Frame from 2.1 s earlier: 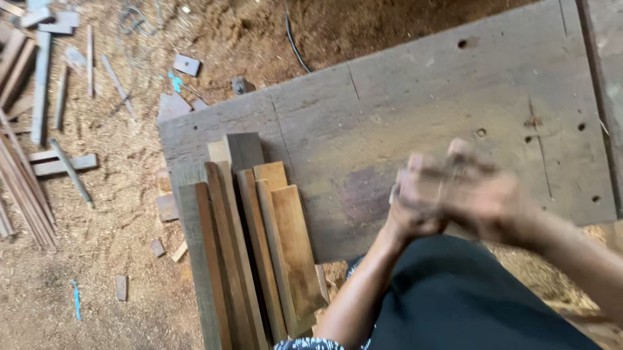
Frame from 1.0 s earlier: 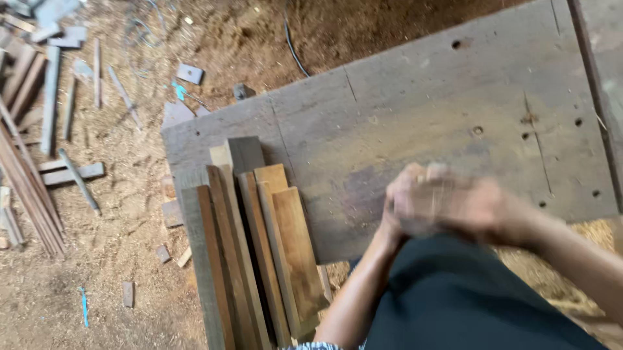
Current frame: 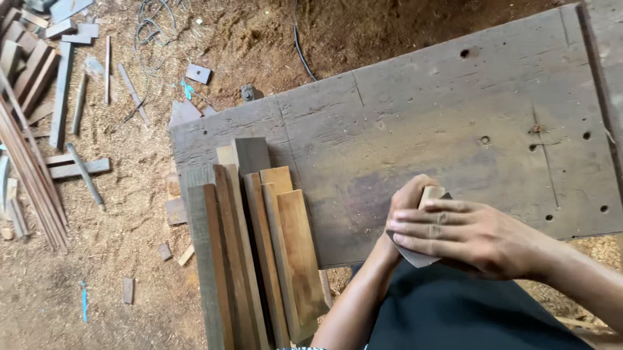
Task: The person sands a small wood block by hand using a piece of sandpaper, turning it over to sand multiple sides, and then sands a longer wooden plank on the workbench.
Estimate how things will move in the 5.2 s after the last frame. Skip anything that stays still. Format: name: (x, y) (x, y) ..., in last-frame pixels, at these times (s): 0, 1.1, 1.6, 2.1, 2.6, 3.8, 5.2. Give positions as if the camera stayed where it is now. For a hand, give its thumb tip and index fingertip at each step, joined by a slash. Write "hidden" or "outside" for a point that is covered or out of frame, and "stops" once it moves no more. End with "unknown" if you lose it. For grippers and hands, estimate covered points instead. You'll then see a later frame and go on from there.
light wooden plank with a small hole: (430, 198) (429, 196) (420, 204) (427, 194) (428, 197) (426, 189) (434, 225)
dark piece of sandpaper: (417, 247) (420, 240) (420, 184) (421, 239) (413, 250) (420, 220) (429, 196)
left hand: (438, 189)/(433, 178) (435, 200)/(433, 190) (437, 203)/(441, 199) (436, 199)/(433, 189) (436, 192)/(435, 182) (432, 193)/(432, 188) (441, 217)/(444, 190)
right hand: (443, 242)/(401, 238) (436, 227)/(401, 228) (437, 199)/(412, 179) (436, 224)/(400, 230) (435, 247)/(395, 243) (433, 225)/(402, 212) (442, 210)/(421, 188)

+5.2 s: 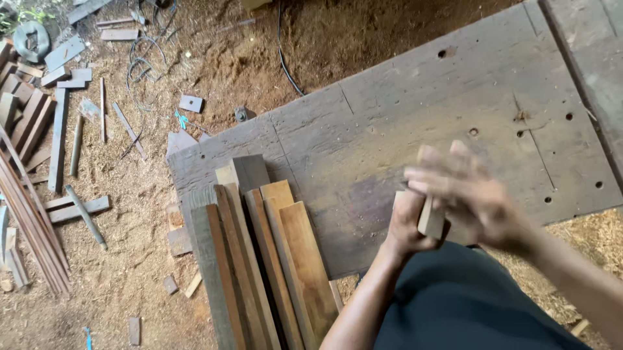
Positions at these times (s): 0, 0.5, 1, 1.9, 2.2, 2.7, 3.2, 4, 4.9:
light wooden plank with a small hole: (435, 216) (417, 201) (409, 218) (382, 222) (391, 214) (415, 212) (406, 200) (407, 199) (421, 197)
dark piece of sandpaper: (424, 185) (445, 167) (397, 182) (395, 195) (447, 194) (458, 189) (446, 178) (461, 167) (423, 199)
left hand: (441, 208)/(441, 181) (425, 201)/(426, 178) (422, 211)/(406, 193) (385, 221)/(378, 198) (334, 220)/(338, 198) (337, 212)/(327, 211) (370, 222)/(339, 203) (383, 215)/(381, 194) (389, 226)/(389, 204)
right hand: (439, 196)/(416, 178) (456, 176)/(428, 159) (409, 189)/(389, 176) (409, 200)/(391, 190) (438, 200)/(422, 188) (452, 202)/(442, 190) (443, 186)/(433, 175) (444, 183)/(443, 176) (437, 205)/(430, 202)

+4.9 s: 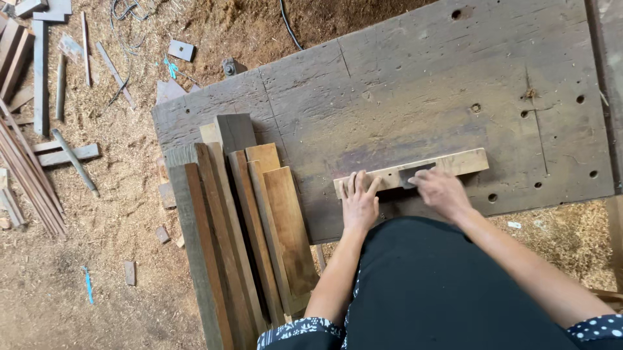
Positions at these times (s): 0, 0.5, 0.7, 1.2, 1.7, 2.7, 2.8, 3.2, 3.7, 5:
dark piece of sandpaper: (413, 176) (445, 160) (407, 180) (422, 168) (422, 170) (393, 170) (395, 168) (403, 177) (410, 169) (394, 181)
left hand: (376, 201)/(378, 179) (364, 202)/(372, 181) (371, 202)/(374, 182) (374, 206)/(375, 183) (375, 204)/(377, 183) (376, 205)/(363, 182) (377, 204)/(361, 182) (376, 203)/(362, 182) (376, 203)/(364, 185) (379, 202)/(367, 184)
right hand: (427, 183)/(420, 179) (435, 173)/(434, 171) (422, 184)/(415, 183) (421, 182)/(415, 180) (419, 186)/(415, 180) (395, 187)/(392, 183) (401, 181)/(398, 175) (408, 186)/(408, 182) (415, 186)/(418, 180) (403, 192)/(406, 184)

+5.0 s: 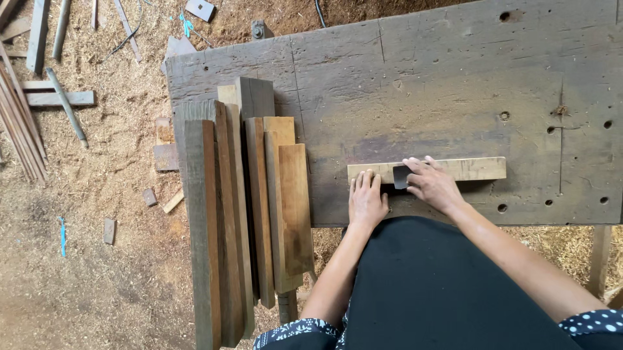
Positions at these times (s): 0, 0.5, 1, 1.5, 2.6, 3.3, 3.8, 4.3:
dark piece of sandpaper: (403, 176) (438, 162) (417, 175) (446, 166) (470, 158) (472, 157) (426, 174) (441, 167)
left hand: (385, 194)/(377, 175) (372, 191)/(375, 168) (382, 203)/(382, 171) (383, 203)/(382, 169) (386, 206)/(387, 178) stops
right hand: (410, 188)/(414, 181) (434, 175)/(435, 171) (431, 179)/(430, 181) (441, 181)/(436, 181) (459, 173)/(462, 170) (463, 169)/(466, 169) (426, 194)/(426, 192) (440, 185)/(438, 180)

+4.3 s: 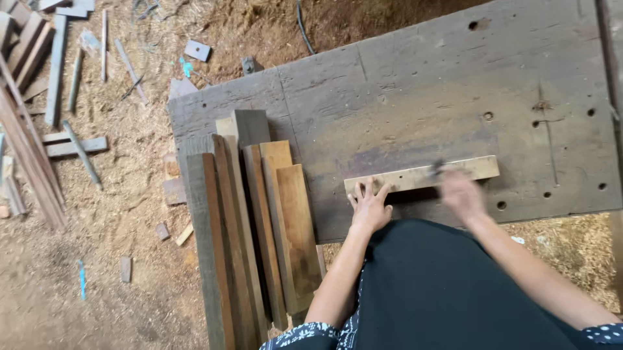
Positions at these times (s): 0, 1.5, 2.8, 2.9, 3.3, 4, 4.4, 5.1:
light wooden plank with a small hole: (422, 178) (423, 176) (426, 164) (426, 164) (424, 165) (422, 161) (421, 165) (416, 177)
dark piece of sandpaper: (439, 169) (421, 174) (455, 149) (417, 164) (441, 154) (458, 141) (457, 149) (438, 170)
left hand: (391, 210)/(391, 185) (378, 197)/(388, 176) (376, 180)/(384, 167) (378, 178)/(385, 167) (387, 177)/(385, 166) (383, 173)/(380, 163) (383, 180)/(380, 168) (380, 195)/(379, 174)
right hand: (441, 186)/(438, 182) (421, 190)/(420, 186) (454, 158)/(456, 157) (429, 166)/(427, 161) (440, 157)/(439, 151) (446, 153)/(441, 145) (454, 158)/(452, 155) (439, 181)/(440, 176)

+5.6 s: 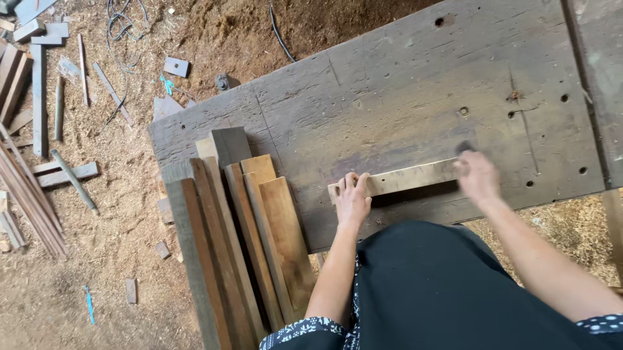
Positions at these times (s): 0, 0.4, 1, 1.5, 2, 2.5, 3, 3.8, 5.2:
light wooden plank with a small hole: (404, 179) (397, 178) (394, 182) (393, 181) (395, 176) (395, 168) (395, 166) (394, 167) (393, 161)
dark piece of sandpaper: (464, 150) (461, 144) (438, 159) (441, 158) (435, 147) (428, 136) (433, 136) (428, 141) (409, 146)
left hand: (369, 201)/(368, 177) (364, 203)/(359, 178) (361, 206)/(362, 183) (359, 204)/(360, 182) (364, 204)/(361, 180) (369, 185)/(365, 174) (368, 183)/(364, 173) (368, 183)/(365, 172) (358, 190)/(364, 162)
right hand: (433, 176)/(427, 170) (450, 160)/(451, 160) (434, 176)/(431, 174) (432, 175)/(428, 169) (438, 158)/(435, 153) (427, 150)/(427, 148) (424, 152)/(420, 146) (424, 157)/(423, 166) (409, 160)/(407, 160)

